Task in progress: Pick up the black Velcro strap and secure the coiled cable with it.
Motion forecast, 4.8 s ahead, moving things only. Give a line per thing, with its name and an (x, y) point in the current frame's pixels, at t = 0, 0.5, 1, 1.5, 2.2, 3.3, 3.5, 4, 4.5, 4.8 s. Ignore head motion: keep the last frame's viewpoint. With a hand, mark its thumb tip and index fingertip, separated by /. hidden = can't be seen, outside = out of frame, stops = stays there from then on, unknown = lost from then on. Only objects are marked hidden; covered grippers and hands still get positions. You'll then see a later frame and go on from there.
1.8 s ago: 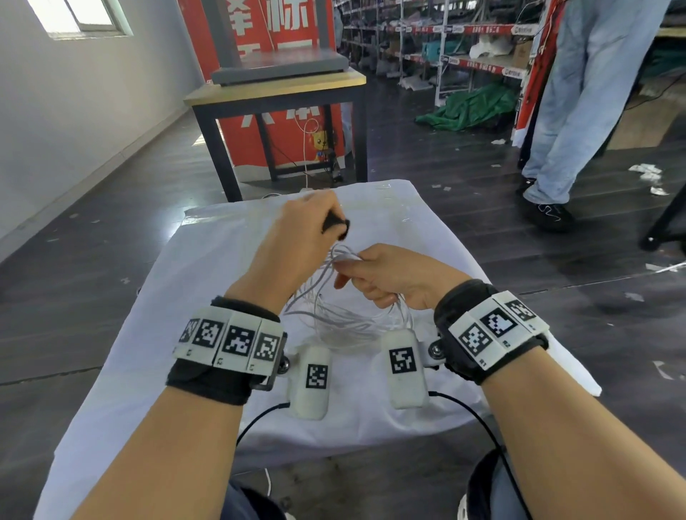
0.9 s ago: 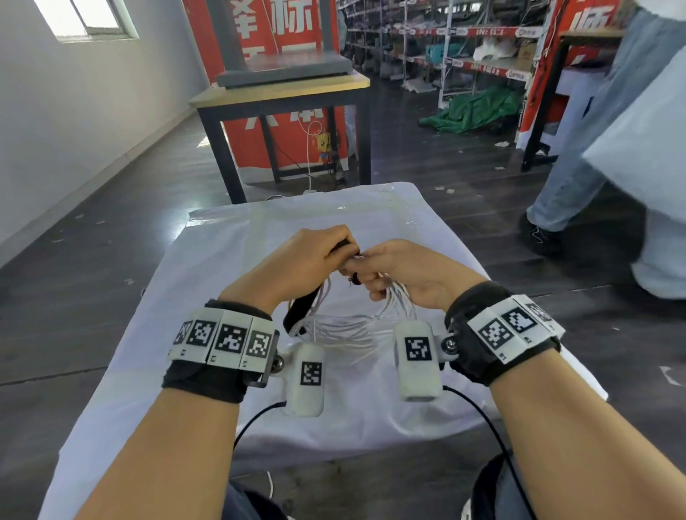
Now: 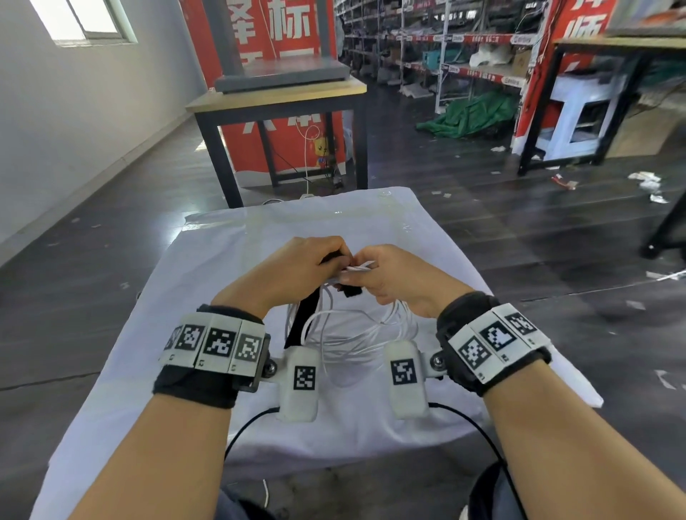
black Velcro strap: (313, 298) (324, 255) (355, 262) (338, 253) (343, 247) (352, 261) (355, 262) (366, 267) (362, 275) (349, 289)
coiled white cable: (352, 316) (352, 311) (353, 309) (355, 302) (349, 305) (354, 313) (354, 311) (358, 285) (367, 280) (347, 292)
left hand: (347, 257)/(351, 269) (334, 253)/(346, 259) (354, 283)/(350, 260) (363, 265)/(354, 254) (346, 235)/(344, 233) (363, 280)/(362, 279) (360, 284)/(368, 283) (349, 308)/(354, 321) (333, 250)/(341, 266) (353, 265)/(356, 234)
right hand: (337, 276)/(345, 276) (339, 267)/(352, 274) (353, 257)/(360, 269) (356, 238)/(368, 259) (350, 237)/(343, 267) (358, 248)/(355, 263) (359, 247)/(347, 251) (370, 238)/(366, 237) (378, 229)/(371, 226) (354, 240)/(346, 234)

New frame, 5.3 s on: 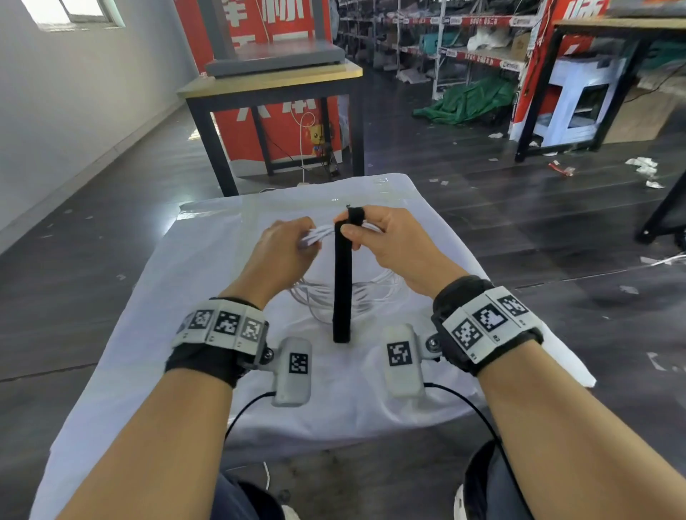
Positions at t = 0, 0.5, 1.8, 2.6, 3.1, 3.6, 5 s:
black Velcro strap: (343, 274) (350, 269) (365, 262) (332, 247) (326, 230) (357, 234) (349, 258)
coiled white cable: (345, 274) (340, 275) (339, 285) (338, 298) (337, 292) (356, 289) (334, 292)
left hand: (313, 239)/(311, 247) (322, 237)/(329, 242) (318, 216)/(349, 268) (303, 225)/(307, 230) (315, 213)/(321, 216) (353, 243)/(358, 245) (336, 245)/(329, 245)
right hand: (349, 225)/(339, 220) (358, 225)/(351, 223) (345, 242)/(336, 232) (330, 247)/(332, 264) (346, 238)/(346, 265) (378, 232)/(356, 227) (341, 242)/(334, 231)

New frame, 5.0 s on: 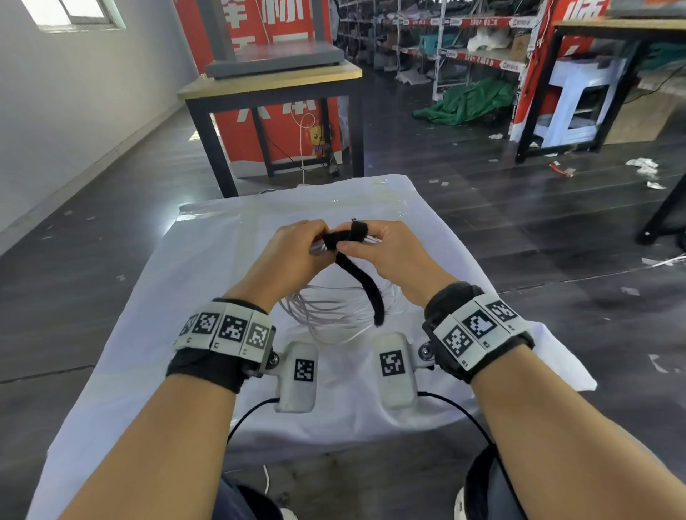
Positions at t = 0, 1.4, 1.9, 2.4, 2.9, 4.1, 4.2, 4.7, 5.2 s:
black Velcro strap: (347, 259) (346, 231) (342, 236) (333, 235) (321, 247) (351, 239) (351, 240) (363, 260) (345, 256)
coiled white cable: (332, 294) (344, 299) (346, 294) (342, 294) (337, 300) (344, 286) (344, 287) (342, 288) (332, 298)
left hand: (335, 247)/(328, 247) (340, 254)/(347, 226) (340, 253)/(344, 221) (332, 251)/(337, 222) (319, 232)/(323, 184) (355, 250)/(366, 237) (353, 252)/(366, 236) (341, 248)/(361, 241) (347, 260)/(341, 245)
right hand: (339, 244)/(332, 233) (340, 245)/(343, 245) (357, 225)/(369, 227) (349, 242)/(347, 246) (342, 250)/(337, 252) (358, 222)/(360, 231) (353, 220)/(358, 231) (358, 245)/(359, 229) (341, 252)/(342, 238)

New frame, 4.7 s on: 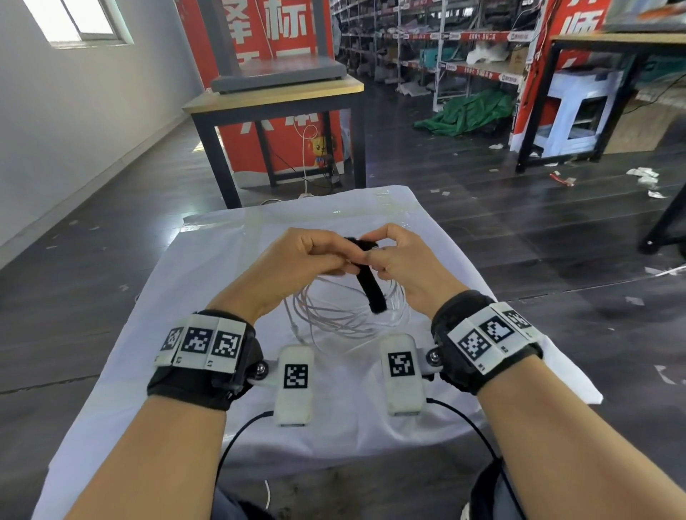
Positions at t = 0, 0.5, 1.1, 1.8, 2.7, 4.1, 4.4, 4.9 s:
black Velcro strap: (366, 272) (348, 267) (334, 262) (327, 266) (359, 249) (332, 246) (318, 230) (324, 238)
coiled white cable: (345, 300) (335, 310) (343, 313) (351, 311) (353, 299) (348, 295) (352, 271) (359, 257)
left hand: (345, 261)/(364, 254) (350, 272)/(344, 257) (355, 273)/(345, 273) (338, 247)/(350, 251) (361, 262)/(366, 250) (349, 255)/(354, 239) (343, 232)/(340, 231) (346, 240)/(347, 248)
right hand: (361, 257)/(361, 241) (344, 264)/(345, 250) (342, 265)/(340, 252) (336, 272)/(339, 259) (363, 252)/(372, 242) (350, 243)/(351, 239) (372, 251)/(378, 241) (389, 223)/(391, 219)

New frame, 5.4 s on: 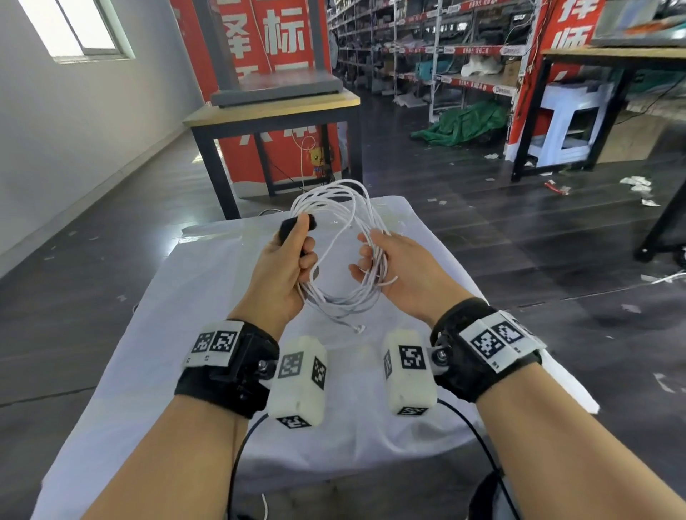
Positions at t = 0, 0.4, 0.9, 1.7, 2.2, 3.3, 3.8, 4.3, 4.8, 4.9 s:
black Velcro strap: (294, 226) (307, 228) (281, 234) (321, 271) (293, 327) (301, 319) (315, 292) (320, 272) (330, 278) (329, 278)
coiled white cable: (339, 251) (346, 259) (328, 271) (345, 274) (340, 290) (323, 270) (318, 301) (328, 306) (344, 314) (347, 315)
left hand: (305, 216)/(315, 221) (322, 217)/(327, 223) (290, 227)/(300, 234) (340, 283)/(321, 216) (336, 290)/(324, 292) (347, 288)/(334, 284) (354, 271)/(357, 272) (336, 289)/(343, 272) (346, 288)/(340, 261) (346, 289)/(341, 256)
right hand: (368, 229)/(357, 239) (359, 272)/(358, 257) (300, 305)/(312, 283) (350, 301)/(359, 302) (337, 309)/(346, 303) (326, 289)/(316, 279) (331, 286)/(330, 274) (338, 277)/(341, 271) (336, 273)/(337, 273) (336, 271)/(335, 271)

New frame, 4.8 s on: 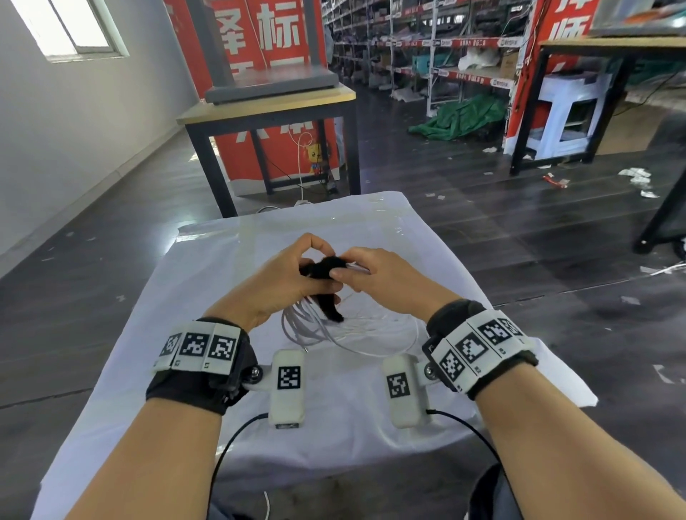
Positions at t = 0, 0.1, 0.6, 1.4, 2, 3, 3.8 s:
black Velcro strap: (326, 274) (325, 275) (333, 274) (321, 264) (329, 270) (317, 264) (253, 244)
coiled white cable: (341, 311) (343, 311) (344, 310) (338, 318) (342, 313) (334, 304) (296, 277)
left hand: (342, 284)/(335, 257) (342, 285)/(337, 252) (336, 289)/(341, 244) (326, 249)/(321, 257) (330, 247)/(331, 274) (333, 276)/(335, 263) (244, 255)/(245, 237)
right hand: (332, 269)/(333, 270) (332, 267)/(331, 268) (337, 257)/(339, 266) (336, 273)/(333, 278) (337, 268)/(336, 270) (346, 284)/(343, 269) (314, 270)/(317, 271)

